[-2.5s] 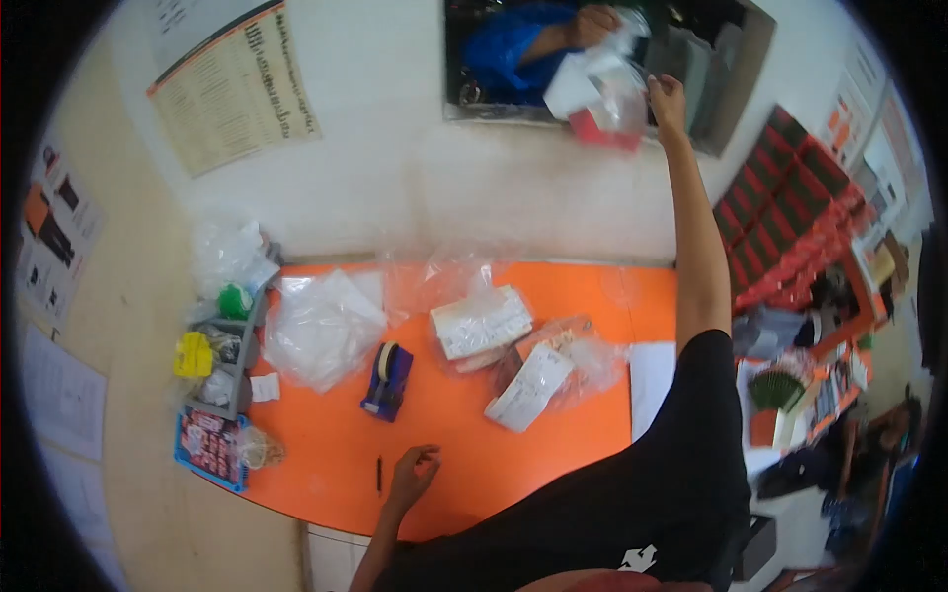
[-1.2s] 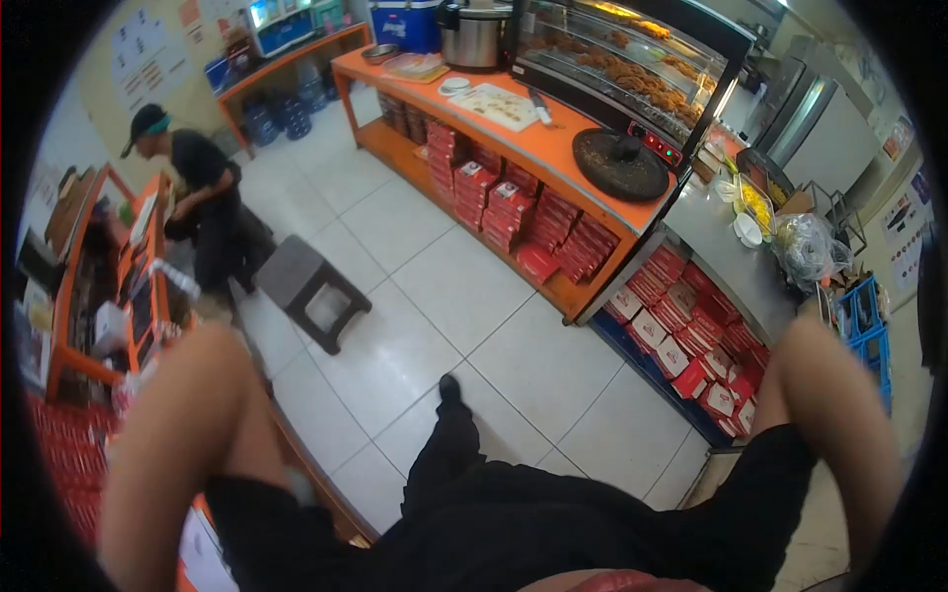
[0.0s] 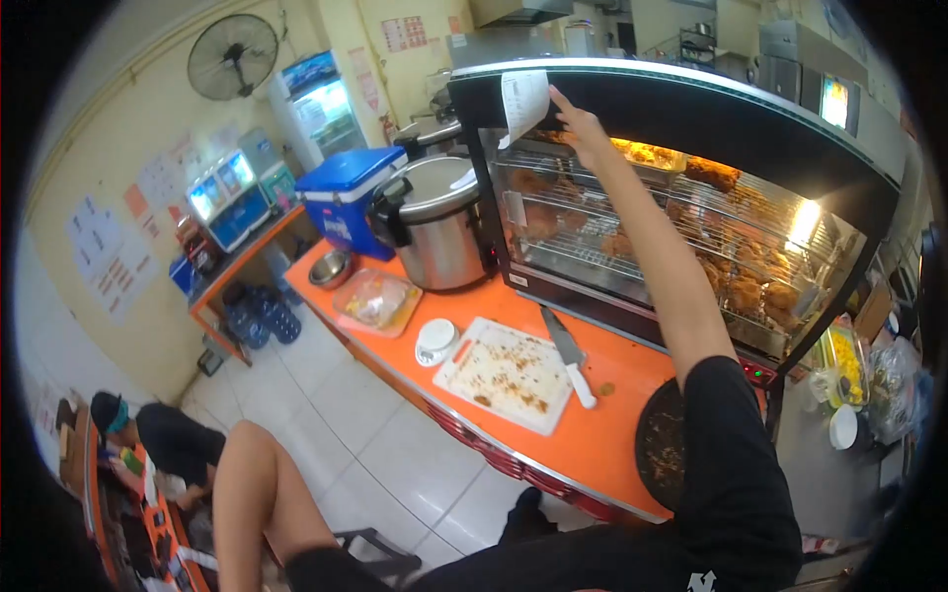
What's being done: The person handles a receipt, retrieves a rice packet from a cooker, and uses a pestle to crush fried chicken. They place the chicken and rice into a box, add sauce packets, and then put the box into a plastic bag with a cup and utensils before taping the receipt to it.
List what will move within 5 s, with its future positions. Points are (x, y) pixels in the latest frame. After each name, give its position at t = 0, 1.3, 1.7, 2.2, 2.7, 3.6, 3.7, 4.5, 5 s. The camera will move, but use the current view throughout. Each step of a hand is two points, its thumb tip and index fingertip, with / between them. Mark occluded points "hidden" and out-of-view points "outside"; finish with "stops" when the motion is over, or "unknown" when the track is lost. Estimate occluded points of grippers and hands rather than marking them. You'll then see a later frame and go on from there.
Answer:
white paper receipt: (523, 104) (755, 585) (814, 525) (835, 506) (819, 518) outside outside outside (744, 572)
red and white takeaway box: hidden hidden hidden hidden hidden (598, 444) (596, 444) (682, 544) (815, 465)
left hand: outside (810, 502)/(834, 505) (847, 452)/(862, 465) (858, 440)/(876, 440) (820, 475)/(840, 444) outside outside (681, 562)/(660, 555) (757, 544)/(749, 525)
right hand: (549, 91)/(553, 107) outside unknown

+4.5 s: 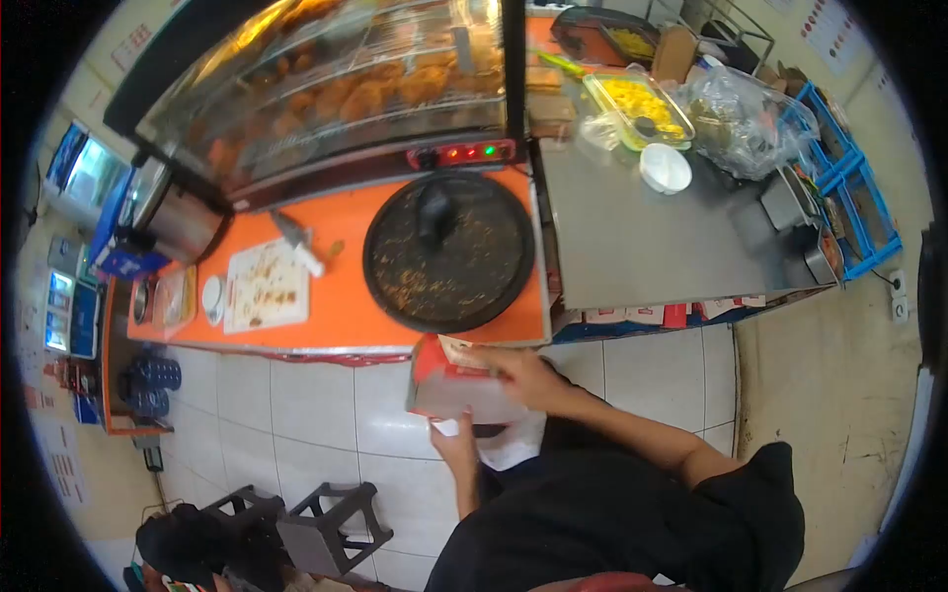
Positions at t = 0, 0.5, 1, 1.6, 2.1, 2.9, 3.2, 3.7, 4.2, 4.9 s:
white paper receipt: (501, 441) (552, 399) (395, 423) (187, 521) (132, 450) (103, 372) (104, 357) (106, 329) (121, 337) (115, 258)
red and white takeaway box: (462, 380) (624, 229) (613, 183) stops
left hand: (463, 403)/(442, 400) (538, 361)/(535, 333) (340, 441)/(327, 399) (169, 528)/(135, 473) (121, 436)/(112, 426) (108, 365)/(101, 362) (105, 341)/(100, 338) (107, 322)/(105, 321) (124, 348)/(120, 343) (108, 227)/(116, 209)
right hand: (490, 383)/(476, 344) (636, 163)/(633, 153) (559, 72)/(557, 77) (178, 402)/(173, 380) (118, 390)/(116, 378) (109, 354)/(108, 343) (98, 325)/(99, 319) (95, 302)/(101, 291) (116, 327)/(124, 307) (127, 279)/(139, 262)

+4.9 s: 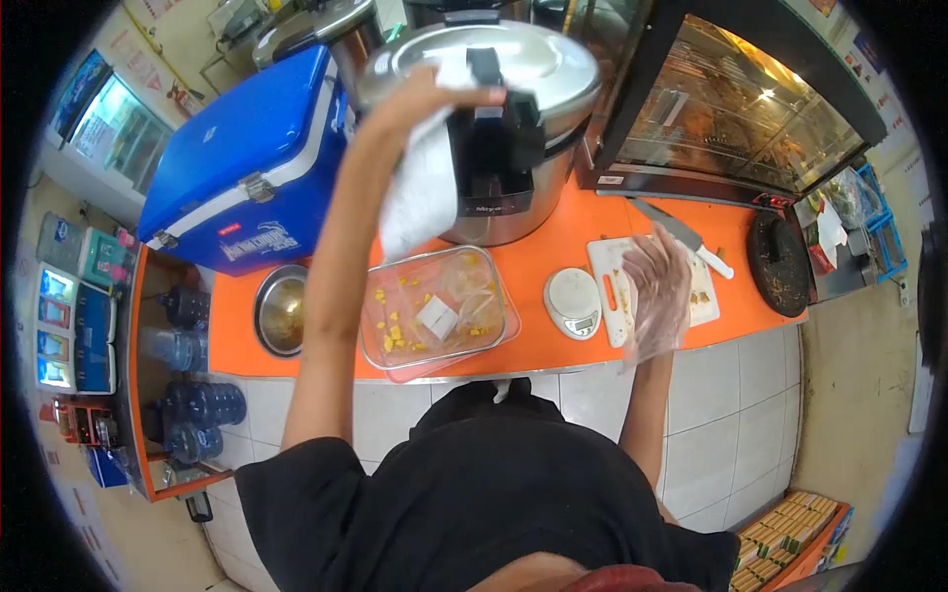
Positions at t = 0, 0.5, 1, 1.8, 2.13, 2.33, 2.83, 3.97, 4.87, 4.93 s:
white paper receipt: (421, 185) hidden hidden (578, 300) (750, 317) (786, 315) (827, 359) (846, 294) (869, 310) (869, 310)
steel rice cooker lid: (481, 71) hidden hidden (580, 90) (629, 92) stops
paper-wrapped rice packet: hidden hidden hidden (809, 350) (843, 253) (814, 241) (833, 238) stops
sliding glass warmer door: hidden hidden hidden (772, 133) (772, 133) (772, 133) (782, 136) (681, 105) stops

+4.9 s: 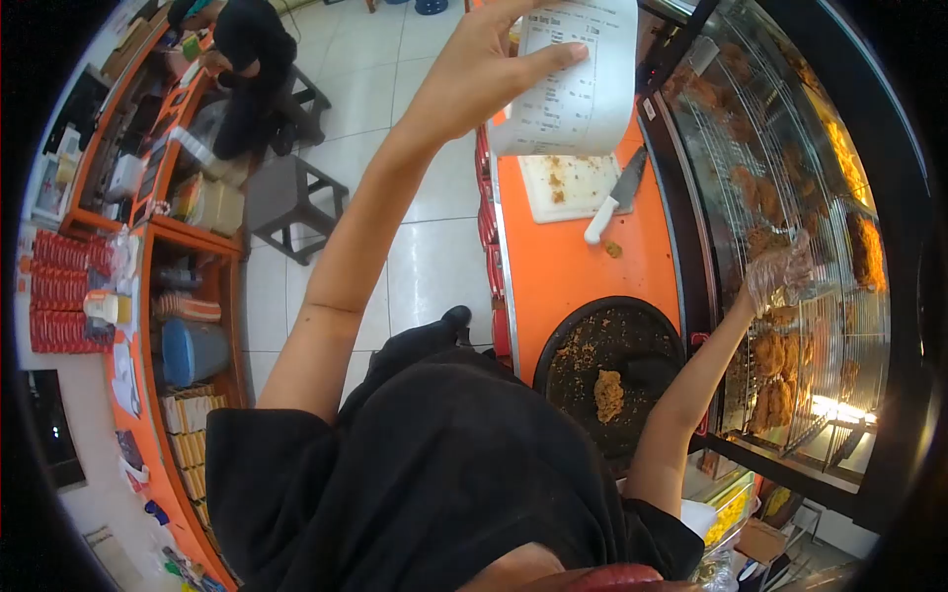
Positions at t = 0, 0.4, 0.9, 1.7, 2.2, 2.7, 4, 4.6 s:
white paper receipt: (570, 74) (569, 79) (569, 216) (488, 222) (502, 225) (501, 236) (595, 205) (607, 266)
sliding glass warmer door: (752, 148) (752, 148) (752, 148) (752, 148) (752, 148) (752, 148) (792, 337) (794, 374)
small fried chicken piece: (609, 394) (609, 394) (663, 433) (843, 389) hidden hidden hidden hidden
large fried chicken piece: (769, 352) (769, 352) (769, 352) (769, 352) (768, 351) (770, 349) (617, 379) (617, 379)
black stone pestle: (647, 371) (647, 371) (647, 371) (647, 371) (647, 371) (647, 371) (647, 371) (660, 354)
left hand: (592, 47)/outside (575, 49)/outside (571, 205)/(583, 162) (486, 216)/(489, 180) (498, 214)/(505, 188) (492, 224)/(498, 198) (593, 264)/(608, 155) (588, 312)/(617, 238)
right hand: (785, 240)/(797, 234) (755, 258)/(765, 252) (610, 399)/(639, 388) (839, 347)/(850, 339) (772, 349)/(788, 350) (757, 351)/(785, 356) (788, 406)/(803, 413) (642, 350)/(684, 353)

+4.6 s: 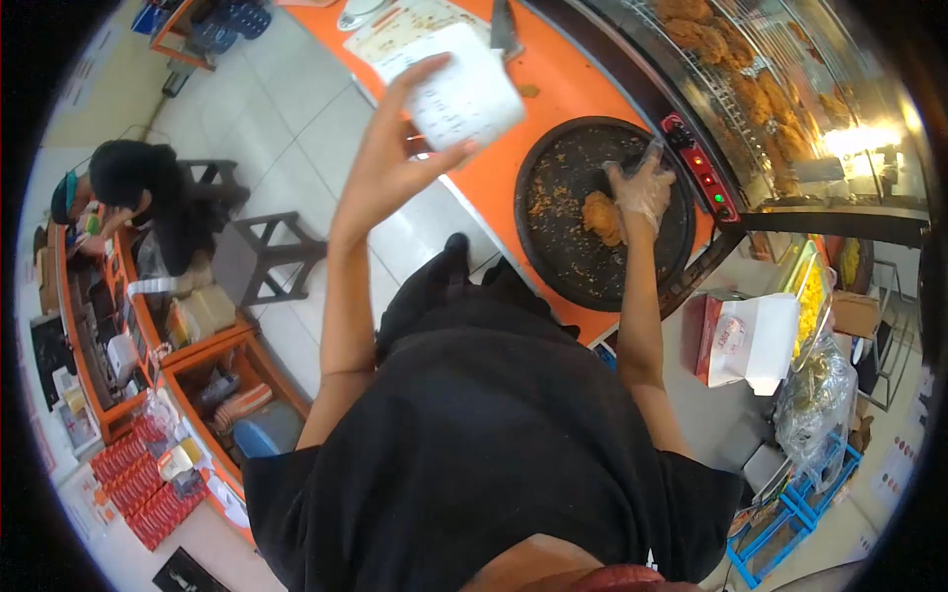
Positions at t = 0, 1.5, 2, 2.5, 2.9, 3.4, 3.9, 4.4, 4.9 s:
white paper receipt: (456, 92) (439, 50) (457, 60) (418, 80) (410, 110) (437, 140) (547, 270) (511, 265) (511, 235)
large fried chicken piece: (601, 216) (601, 216) (601, 216) (601, 216) (602, 205) (639, 237) (739, 364) (732, 369) (732, 369)
black stone pestle: (637, 160) (648, 203) (622, 183) (642, 144) (588, 159) stops
left hand: (473, 147)/(446, 62) (445, 98)/outside (451, 114)/outside (421, 122)/(396, 25) (407, 150)/(394, 60) (433, 179)/(429, 82) (545, 301)/(537, 206) (516, 301)/(486, 204) (515, 274)/(493, 174)
right hand: (611, 164)/(658, 144) (629, 184)/(669, 190) (610, 179)/(641, 172) (626, 140)/(668, 132) (568, 207)/(609, 170) (670, 224)/(653, 211) (739, 353)/(745, 353) (587, 220)/(591, 209) (580, 259)/(588, 242)

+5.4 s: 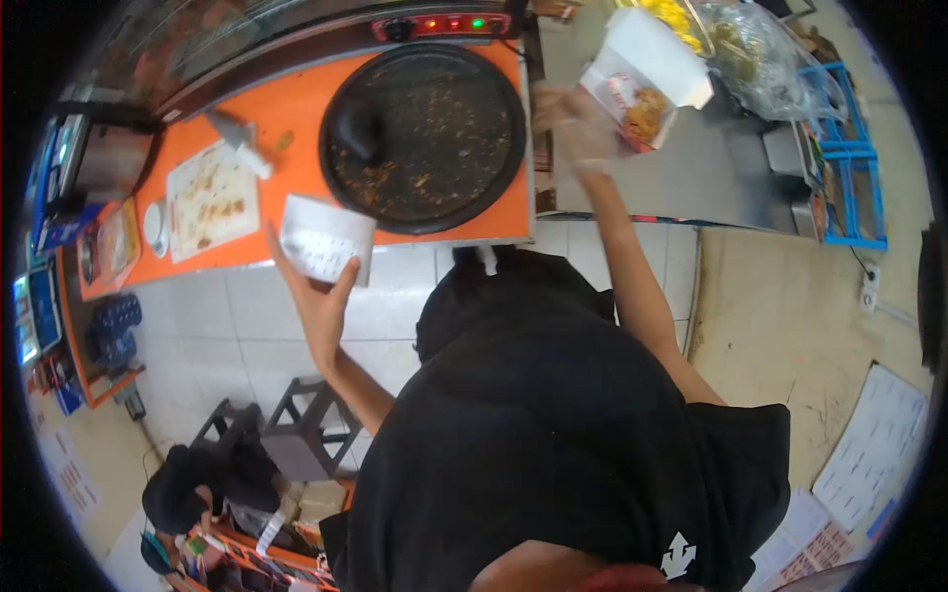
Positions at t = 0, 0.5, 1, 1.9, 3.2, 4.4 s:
white paper receipt: (326, 240) (426, 135) (647, 159) (710, 105) (739, 130) (687, 145)
red and white takeaway box: (643, 86) (635, 84) (636, 77) (724, 129) (738, 142) (738, 142)
orange sauce packet: hidden hidden hidden hidden (895, 229) (745, 155)
left hand: (357, 258)/(271, 218) (451, 184)/(373, 88) (654, 206)/(616, 98) (712, 142)/(693, 48) (760, 156)/(727, 118) (682, 146)/(674, 118)
right hand: (546, 100)/(542, 93) (601, 87)/(618, 73) (608, 109)/(617, 68) (717, 153)/(715, 133) (898, 239)/(896, 232) (777, 159)/(771, 140)

